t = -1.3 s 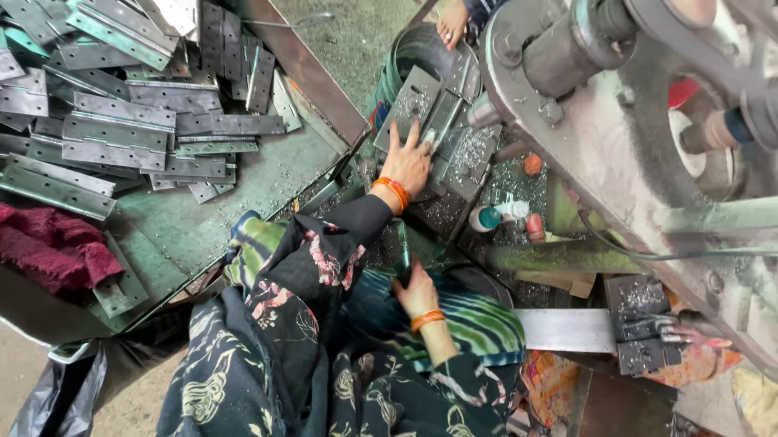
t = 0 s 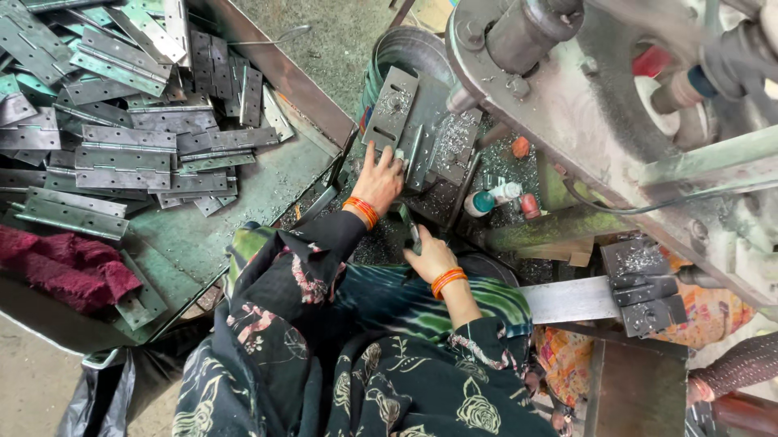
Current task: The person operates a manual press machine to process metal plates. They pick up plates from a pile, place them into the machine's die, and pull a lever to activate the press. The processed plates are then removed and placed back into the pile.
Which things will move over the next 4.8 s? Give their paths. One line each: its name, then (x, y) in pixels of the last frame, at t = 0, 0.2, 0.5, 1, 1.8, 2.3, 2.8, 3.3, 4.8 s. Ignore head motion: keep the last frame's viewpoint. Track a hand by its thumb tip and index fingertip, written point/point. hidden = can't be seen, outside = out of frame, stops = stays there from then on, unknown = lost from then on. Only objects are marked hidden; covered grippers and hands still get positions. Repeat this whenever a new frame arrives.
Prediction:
steel hinge plate: (416, 154) (418, 148) (416, 147) (439, 165) (423, 150) (423, 148) (425, 132) (432, 126) (435, 111)
small dark hammer: (411, 229) (406, 222) (420, 245) (420, 245) (414, 236) (411, 246) (417, 225) (413, 241) (419, 209)
left hand: (398, 184)/(395, 175) (405, 175)/(405, 166) (403, 155)/(401, 144) (391, 143)/(398, 120) (405, 168)/(405, 163) (406, 168)/(407, 161) (412, 161)/(407, 156) (416, 153)/(412, 148) (373, 124)/(371, 117)
right hand: (405, 251)/(419, 223) (403, 247)/(417, 222) (431, 212)/(445, 192) (460, 193)/(466, 182) (407, 259)/(429, 231) (405, 272)/(426, 241) (412, 246)/(428, 223) (405, 266)/(423, 236) (428, 231)/(440, 209)

